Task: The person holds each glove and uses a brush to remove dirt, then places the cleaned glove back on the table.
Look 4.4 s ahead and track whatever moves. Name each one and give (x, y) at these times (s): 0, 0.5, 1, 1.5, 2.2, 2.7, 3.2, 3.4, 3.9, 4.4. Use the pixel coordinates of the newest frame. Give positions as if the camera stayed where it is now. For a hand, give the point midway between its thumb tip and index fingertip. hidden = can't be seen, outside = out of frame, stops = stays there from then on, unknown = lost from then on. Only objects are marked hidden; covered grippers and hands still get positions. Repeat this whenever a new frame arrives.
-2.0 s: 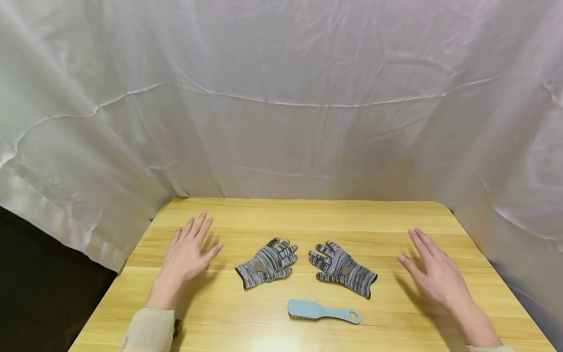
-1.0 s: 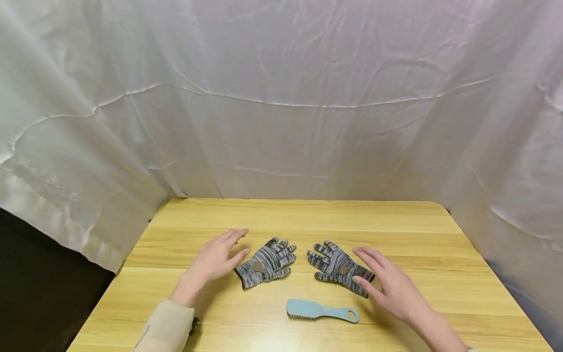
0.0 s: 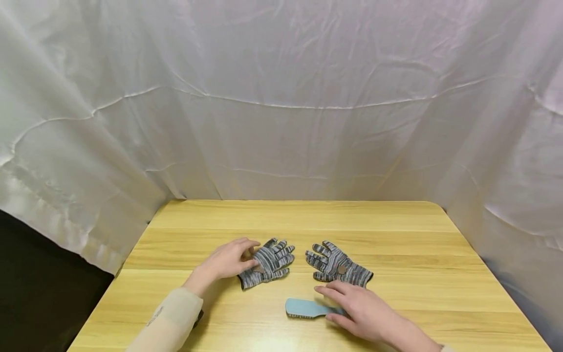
grey striped knit glove: (266, 263) (266, 265) (266, 265) (264, 260) (264, 262) (263, 260) (263, 258) (264, 257) (262, 254) (262, 246)
light blue brush: (319, 310) (319, 309) (321, 308) (321, 308) (322, 306) (323, 305) (324, 304) (324, 303) (323, 300) (322, 286)
left hand: (260, 253) (259, 255) (258, 258) (256, 252) (259, 253) (259, 252) (258, 252) (259, 251) (257, 246) (257, 237)
right hand: (321, 301) (322, 309) (322, 310) (323, 310) (322, 308) (324, 306) (324, 306) (324, 305) (325, 299) (326, 286)

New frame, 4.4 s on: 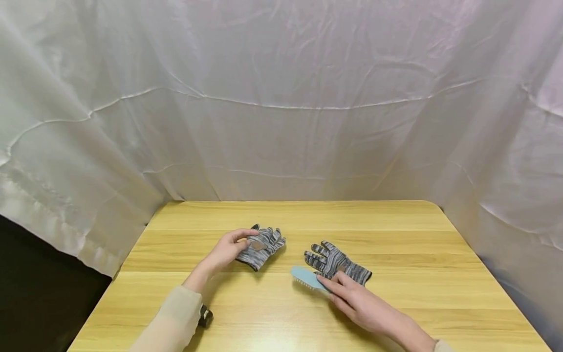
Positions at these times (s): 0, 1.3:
grey striped knit glove: (261, 246) (287, 214)
light blue brush: (321, 286) (313, 224)
left hand: (256, 238) (279, 209)
right hand: (325, 286) (318, 230)

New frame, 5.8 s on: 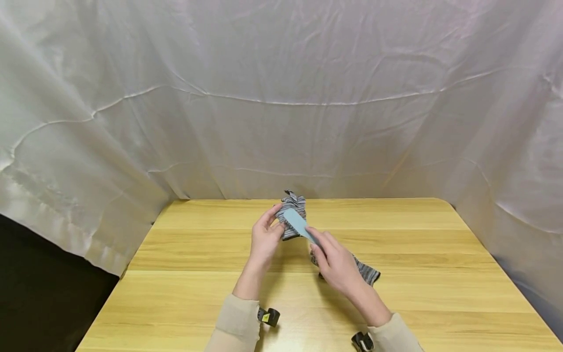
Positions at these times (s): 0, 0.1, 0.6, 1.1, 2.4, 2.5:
light blue brush: (308, 234) (310, 233) (317, 225) (305, 235) (313, 230) (314, 228)

